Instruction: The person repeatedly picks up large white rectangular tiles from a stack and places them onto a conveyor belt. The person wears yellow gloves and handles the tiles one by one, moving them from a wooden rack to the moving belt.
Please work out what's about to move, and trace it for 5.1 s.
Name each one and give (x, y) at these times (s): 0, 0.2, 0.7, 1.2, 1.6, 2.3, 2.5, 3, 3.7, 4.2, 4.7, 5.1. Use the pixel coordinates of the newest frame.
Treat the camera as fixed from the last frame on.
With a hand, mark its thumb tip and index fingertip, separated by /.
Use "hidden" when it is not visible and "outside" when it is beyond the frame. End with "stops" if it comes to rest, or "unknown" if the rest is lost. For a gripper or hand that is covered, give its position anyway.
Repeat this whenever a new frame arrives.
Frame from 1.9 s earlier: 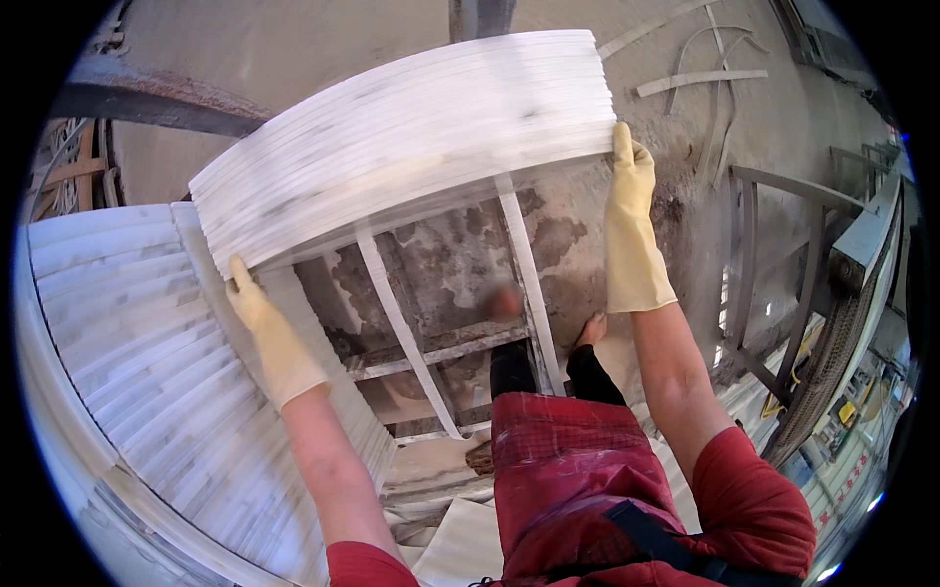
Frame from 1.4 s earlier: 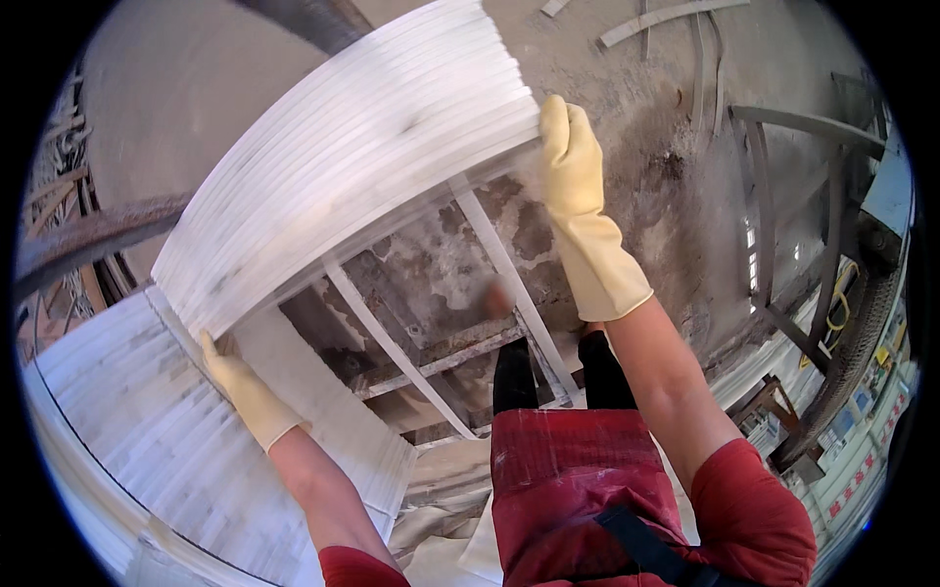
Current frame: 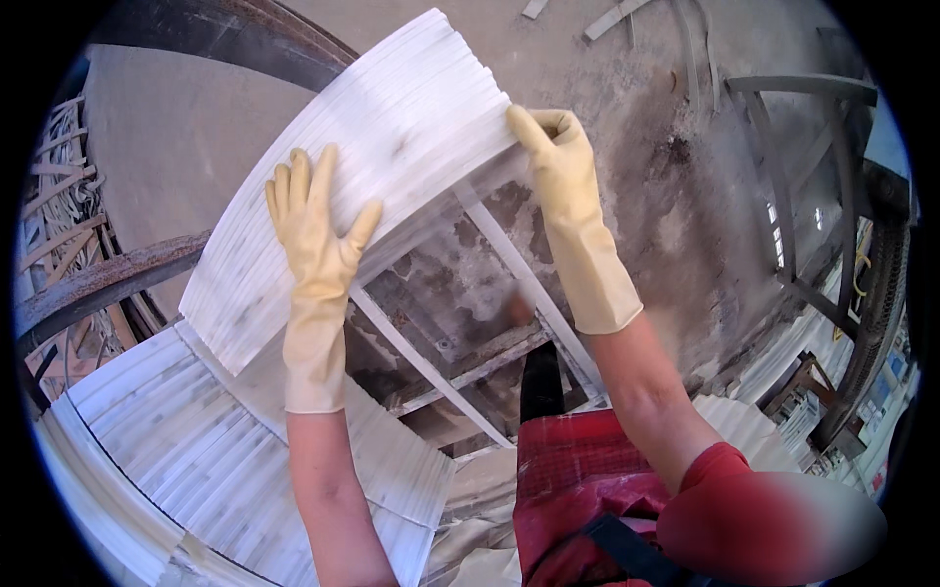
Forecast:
white marble tile with broad grey vein: (376, 255) (381, 248) (399, 242) (410, 285) (395, 321) (450, 377) (527, 420) (738, 472) (876, 414) (882, 367) (821, 297) (871, 341)
left hand: (384, 206)/(330, 149) (390, 207)/(336, 148) (391, 208)/(334, 146) (339, 220)/(300, 184) (263, 401)/(262, 393) (321, 426)/(322, 414) (371, 456)/(372, 448) (461, 461)/(456, 455) unknown
right hand: (515, 111)/(523, 122) (519, 110)/(524, 123) (525, 113)/(528, 126) (566, 187)/(555, 193) (558, 243)/(562, 191) (648, 245)/(624, 281) (722, 290)/(699, 320) (852, 395)/(832, 407) (870, 457)/(859, 460) (879, 435)/(875, 423) (872, 390)/(869, 385) (868, 410)/(868, 402)

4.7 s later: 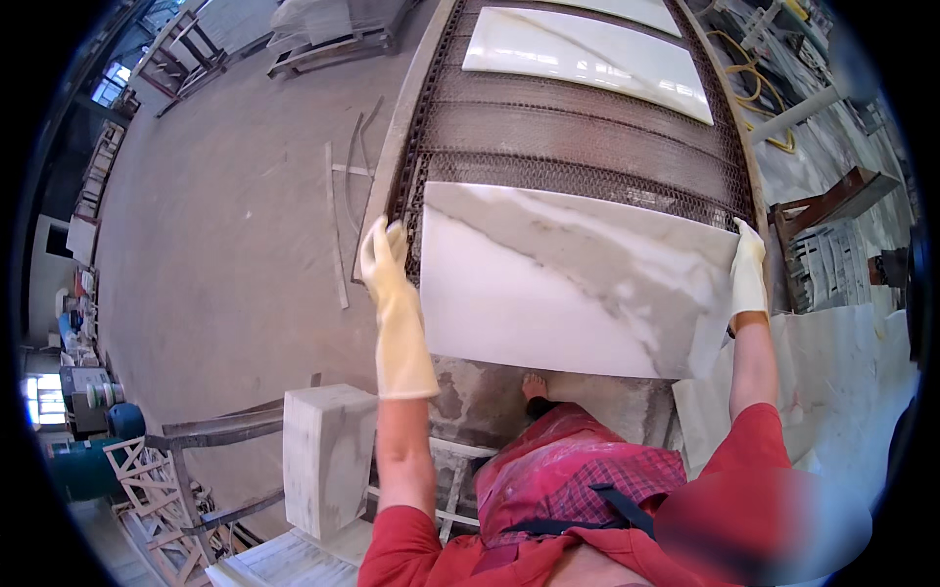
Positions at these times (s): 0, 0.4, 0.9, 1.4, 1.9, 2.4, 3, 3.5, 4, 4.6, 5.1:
white marble tile with broad grey vein: (576, 276) (572, 279) (577, 274) (581, 230) (554, 202) stops
white marble tile with beige patches: (347, 467) (347, 467) (347, 467) (347, 467) (347, 467) (347, 467) (347, 467) (347, 467) (353, 482) (371, 476) (382, 469)
left hand: (376, 226)/(381, 221) (418, 345)/(428, 341) (469, 346)/(476, 352) (476, 296)/(485, 302) (475, 332)/(490, 328) (448, 465)/(454, 462) (404, 523)/(410, 520) (329, 536)/(341, 543) (325, 533)/(335, 541) (325, 535)/(331, 542) (340, 542)/(341, 542)
right hand: (740, 219)/(737, 217) (745, 246)/(741, 238) (663, 377)/(651, 385) (669, 326)/(652, 329) (649, 329)/(636, 341) (508, 397)/(509, 405) (327, 447)/(319, 433) (293, 430)/(280, 422) stops

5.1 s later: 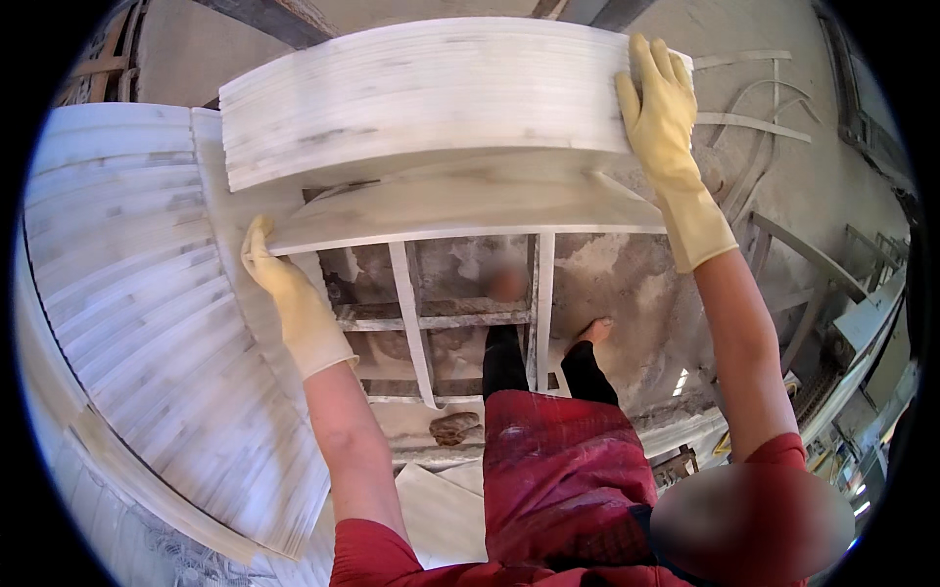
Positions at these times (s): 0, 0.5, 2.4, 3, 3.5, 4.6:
white marble tile with beige patches: (467, 210) (477, 214) (735, 445) (750, 430) (756, 432) (754, 423)
left hand: (260, 227)/(258, 222) (276, 243)/(277, 235) (826, 409)/(827, 407) (856, 379)/(845, 360) (865, 406)/(863, 386) (815, 381)/(800, 363)
right hand: (627, 76)/(639, 43) (665, 226)/(661, 196) (717, 516)/(720, 515) (731, 509)/(741, 502) (739, 495)/(745, 496) (697, 516)/(685, 508)

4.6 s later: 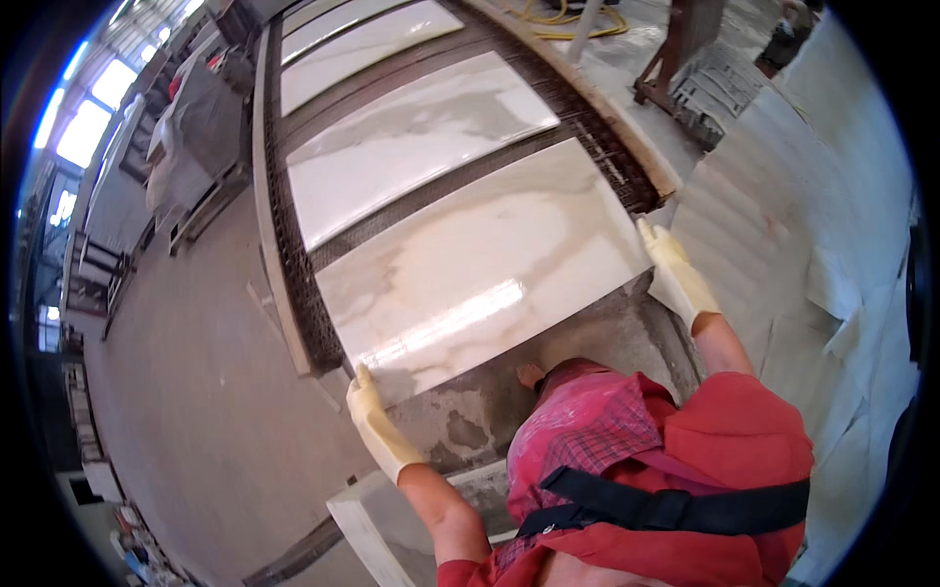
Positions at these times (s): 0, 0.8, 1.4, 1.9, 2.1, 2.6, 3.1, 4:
white marble tile with beige patches: (477, 264) (472, 256) (476, 265) (473, 263) (472, 263) (471, 253) (469, 254) (455, 231)
left hand: (360, 366)/(371, 379) (352, 358)/(357, 368) (359, 355)/(368, 370) (357, 354)/(364, 368) (357, 352)/(363, 366) (357, 346)/(363, 361) (355, 357)/(370, 374) (484, 496)/(490, 486)
right hand: (639, 221)/(643, 231) (621, 215)/(629, 227) (630, 225)/(638, 235) (627, 219)/(636, 230) (625, 217)/(633, 230) (623, 214)/(629, 221) (635, 214)/(623, 225) (541, 341)/(545, 346)

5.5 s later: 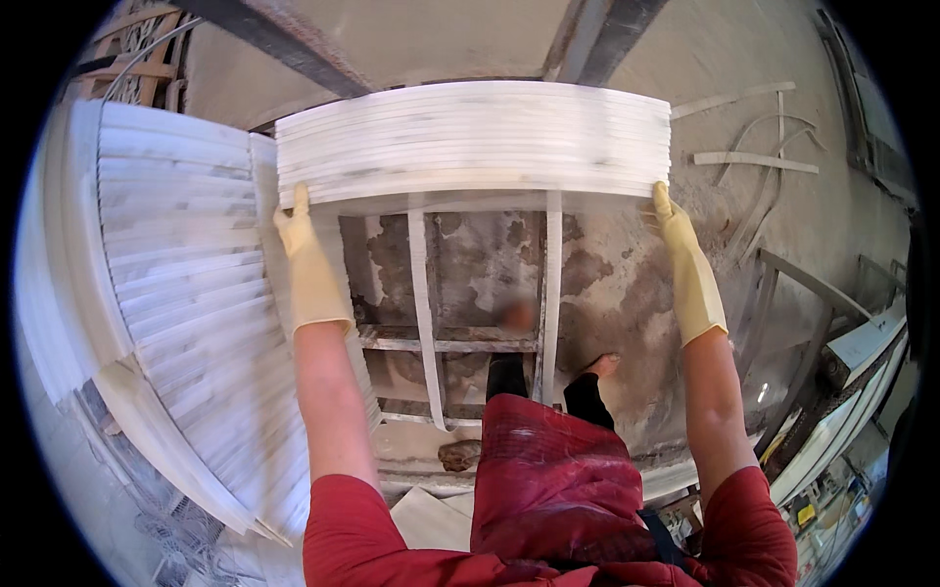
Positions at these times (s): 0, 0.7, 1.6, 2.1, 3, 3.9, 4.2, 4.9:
marble tile with diagonal grey half: (477, 198) (482, 197) (493, 247) (509, 286) (636, 471) (734, 517) (759, 521) (775, 513)
left hand: (301, 185)/(283, 205) (292, 187)/(285, 201) (294, 239)/(294, 241) (319, 288)/(324, 289) (457, 407)/(460, 401) (783, 410)/(782, 407) (828, 433)/(826, 431) (853, 402)/(838, 384)
right hand: (658, 183)/(646, 197) (659, 185)/(647, 192) (634, 251)/(629, 235) (652, 279)/(640, 273) (707, 464)/(702, 466) (714, 541)/(715, 539) (718, 551)/(721, 546) (744, 553)/(748, 546)

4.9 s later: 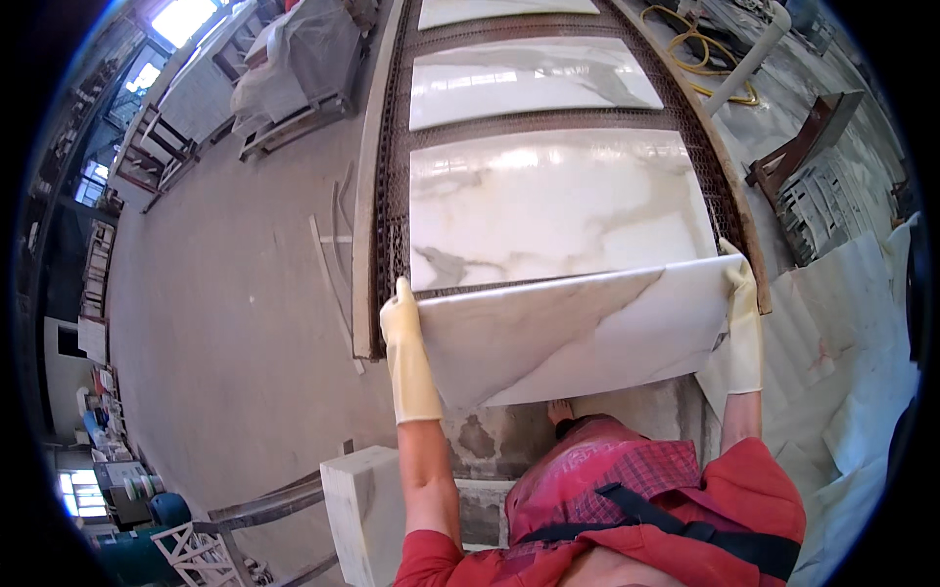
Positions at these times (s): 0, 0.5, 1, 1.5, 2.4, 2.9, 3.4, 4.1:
left hand: (401, 280)/(408, 301) (376, 326)/(384, 316) (433, 375)/(439, 385) (428, 369)/(434, 384) (429, 396)/(430, 410) (432, 392)/(432, 408) (422, 387)/(426, 401) (425, 378)/(424, 393)
right hand: (726, 259)/(720, 243) (710, 236)/(712, 232) (719, 226)/(716, 225) (730, 308)/(722, 327) (720, 346)/(708, 357) (723, 353)/(708, 360) (722, 343)/(715, 352) (722, 333)/(713, 345)

